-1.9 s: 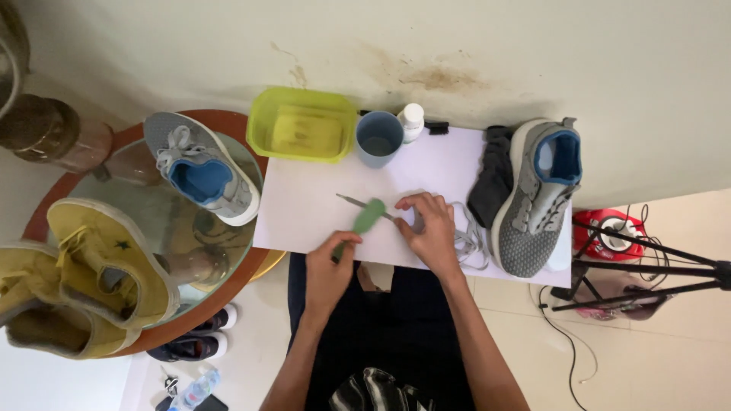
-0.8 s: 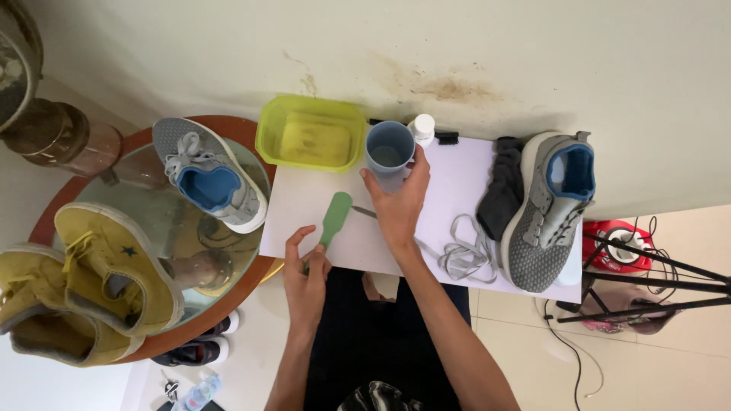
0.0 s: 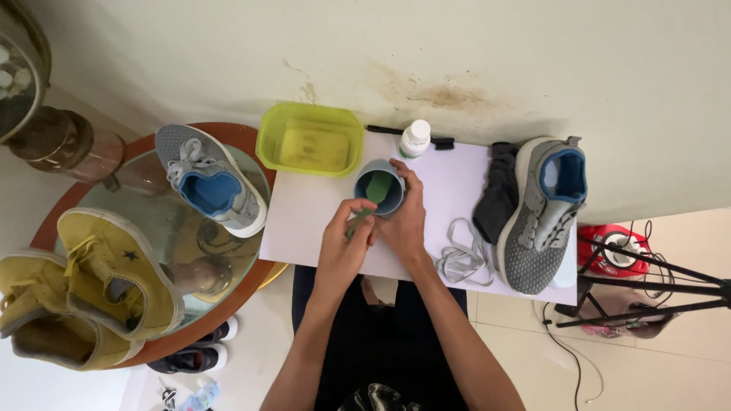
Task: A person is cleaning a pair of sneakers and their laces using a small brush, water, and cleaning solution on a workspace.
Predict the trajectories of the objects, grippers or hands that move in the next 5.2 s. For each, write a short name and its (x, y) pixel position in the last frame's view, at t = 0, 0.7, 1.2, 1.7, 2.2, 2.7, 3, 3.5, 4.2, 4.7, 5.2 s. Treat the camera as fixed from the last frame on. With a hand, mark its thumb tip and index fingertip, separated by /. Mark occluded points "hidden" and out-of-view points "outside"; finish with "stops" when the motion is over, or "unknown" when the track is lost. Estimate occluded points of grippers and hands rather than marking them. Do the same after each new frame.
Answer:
small green brush: (369, 201) (370, 203) (369, 204) (369, 202) (365, 190) (369, 175) (373, 163) (362, 195) (355, 234) (340, 224) (355, 231)
blue plastic cup: (380, 188) (379, 188) (378, 188) (380, 188) (383, 180) (386, 166) (387, 152) stops
loose grey shoelace: (459, 255) (459, 255) (459, 255) (459, 255) (459, 255) (459, 255) (459, 255) (459, 255) (478, 255) stops
left hand: (370, 217)/(377, 208) (375, 212)/(373, 197) (375, 212)/(373, 197) (372, 213)/(371, 197) (357, 215)/(358, 195) (360, 205)/(371, 197) (362, 192)/(375, 185) (349, 222)/(359, 224) (340, 249)/(346, 255) (327, 245)/(332, 248) (339, 246)/(340, 227)
right hand: (367, 209)/(400, 173) (365, 211)/(397, 174) (363, 210)/(397, 173) (364, 210)/(400, 173) (367, 201)/(401, 161) (370, 189)/(406, 153) (373, 179)/(410, 144) (392, 183)/(414, 156) (411, 242)/(410, 231) stops

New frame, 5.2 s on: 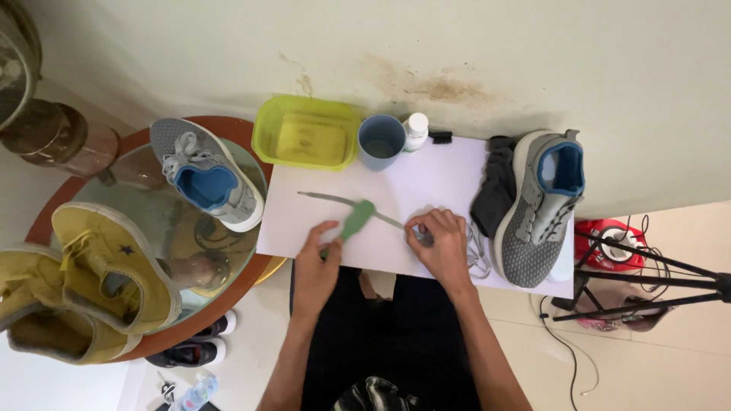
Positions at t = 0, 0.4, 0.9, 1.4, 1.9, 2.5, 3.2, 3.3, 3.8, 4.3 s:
small green brush: (352, 225) (386, 239) (362, 227) (326, 222) (366, 234) (382, 240) (382, 238) (359, 230) (388, 241) (350, 225)
left hand: (337, 239)/(337, 221) (372, 253)/(380, 238) (351, 247)/(354, 228) (317, 244)/(318, 231) (353, 250)/(351, 237) (366, 257)/(367, 244) (367, 255)/(368, 245) (344, 250)/(344, 240) (375, 256)/(377, 249) (338, 248)/(337, 237)
right hand: (406, 230)/(409, 230) (408, 233)/(411, 231) (408, 232)/(408, 230) (409, 233)/(415, 206) stops

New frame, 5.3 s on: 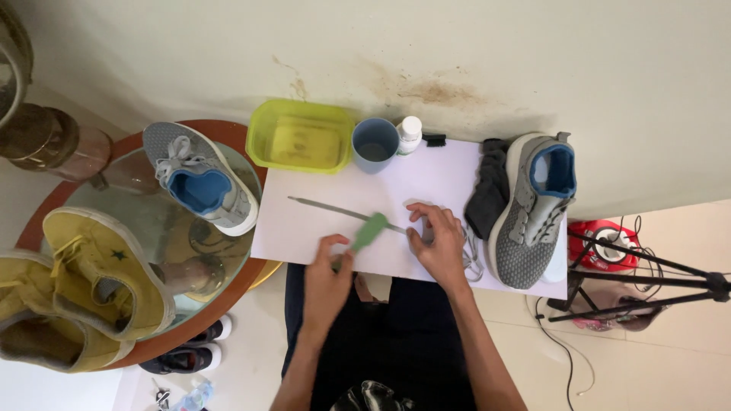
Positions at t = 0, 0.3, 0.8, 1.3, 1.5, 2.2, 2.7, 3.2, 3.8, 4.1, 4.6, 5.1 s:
small green brush: (363, 239) (350, 227) (324, 225) (363, 235) (310, 221) (315, 223) (349, 230) (366, 236) (366, 233) (362, 231) (368, 232) (368, 233)
left hand: (349, 255)/(348, 243) (336, 249)/(336, 238) (313, 247)/(312, 238) (348, 251)/(346, 240) (300, 242)/(299, 235) (304, 244)/(304, 239) (337, 250)/(334, 243) (352, 252)/(353, 248) (353, 251)/(354, 247) (348, 249)/(350, 246) (353, 250)/(355, 246) (355, 249)/(358, 246)
right hand: (410, 233)/(409, 209) (411, 232)/(409, 208) (408, 234)/(408, 210) (411, 234)/(408, 210) (410, 234)/(407, 210) (412, 234)/(407, 211) (412, 233)/(400, 222) (408, 237)/(395, 230) stops

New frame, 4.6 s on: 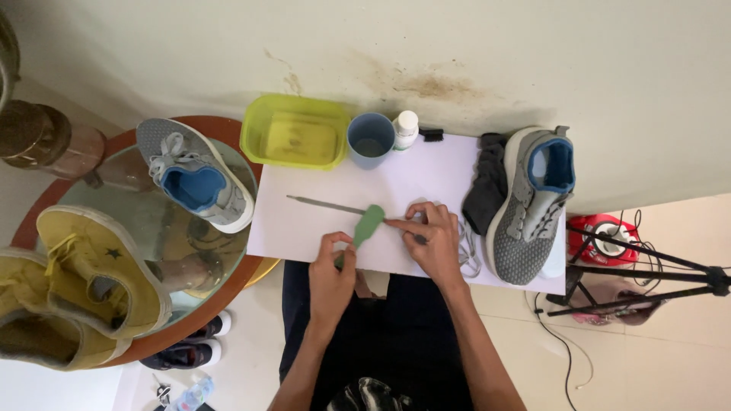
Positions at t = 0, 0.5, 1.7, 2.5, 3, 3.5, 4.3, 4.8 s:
small green brush: (363, 231) (364, 231) (317, 219) (369, 234) (375, 235) (377, 239) (373, 249) (372, 237)
left hand: (349, 249)/(351, 244) (351, 248)/(353, 244) (306, 243)/(303, 232) (356, 250)/(356, 243) (361, 250)/(362, 245) (364, 257)/(366, 252) (363, 270)/(363, 262) (360, 256)/(362, 249)
right hand: (404, 231)/(388, 226) (405, 229)/(388, 224) (408, 230)/(397, 220) (407, 228)/(401, 212) (405, 230)/(401, 214) (399, 228)/(401, 207) (400, 224)/(407, 198) (400, 228)/(404, 200)

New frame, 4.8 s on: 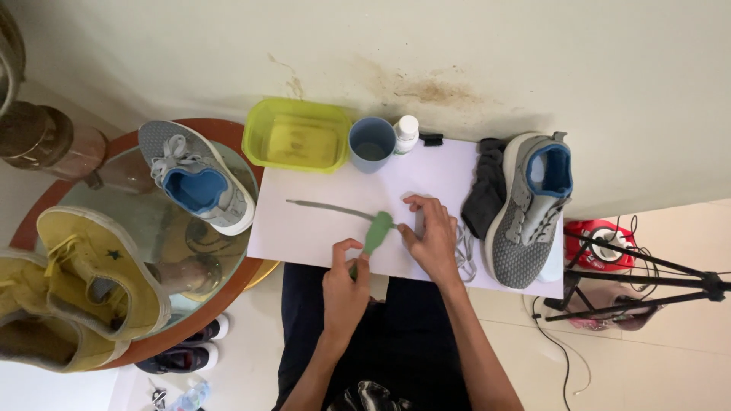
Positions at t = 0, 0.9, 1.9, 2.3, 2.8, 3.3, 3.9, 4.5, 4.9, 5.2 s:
small green brush: (373, 239) (382, 240) (386, 239) (376, 237) (304, 226) (365, 239) (367, 234) (371, 234) (325, 217) (372, 235)
left hand: (361, 258)/(363, 251) (370, 257)/(371, 252) (372, 255)/(374, 252) (364, 253)/(365, 249) (294, 246)/(294, 239) (353, 258)/(354, 248) (356, 253)/(358, 238) (358, 252)/(361, 237) (316, 239)/(317, 227) (359, 249)/(357, 236)
right hand: (401, 231)/(405, 203) (402, 231)/(406, 204) (403, 231)/(406, 203) (399, 228)/(405, 204) (394, 229)/(400, 218) (396, 230)/(399, 230) (397, 226)/(402, 212) stops

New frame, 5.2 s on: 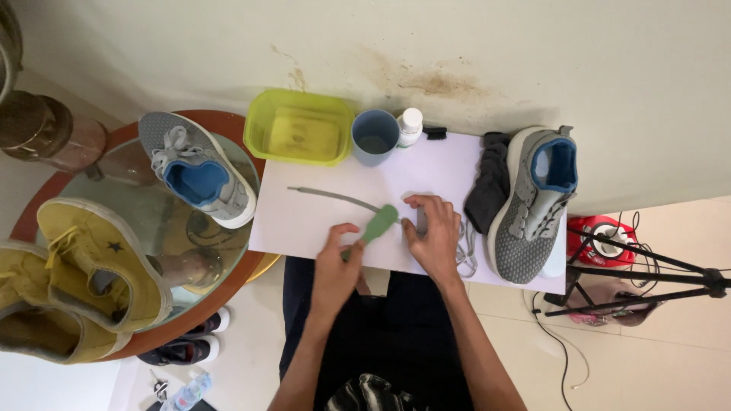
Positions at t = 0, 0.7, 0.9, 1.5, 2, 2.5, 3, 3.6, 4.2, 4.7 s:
small green brush: (373, 231) (359, 143) (365, 141) (371, 141) (368, 162) (367, 175) (368, 188) (372, 187) (367, 171) (359, 165)
blue plastic cup: (375, 137) (375, 137) (376, 137) (376, 140) (374, 161) (375, 172) (383, 176) (382, 176) (385, 160) (383, 146)
loose grey shoelace: (464, 243) (442, 231) stops
left hand: (361, 244)/(359, 231) (348, 165)/(352, 147) (356, 158)/(358, 138) (363, 153)/(366, 136) (353, 183)/(360, 161) (355, 197)/(350, 160) (357, 209)/(350, 167) (359, 210)/(350, 171) (353, 202)/(343, 162) (353, 200)/(354, 176)
right hand: (404, 224)/(405, 204) (389, 186)/(402, 162) (372, 174)/(399, 142) (362, 171)/(395, 141) (366, 192)/(398, 151) (363, 198)/(388, 141) (365, 197)/(396, 152) (368, 197)/(396, 151) (371, 184)/(401, 140) (369, 178)/(404, 147)

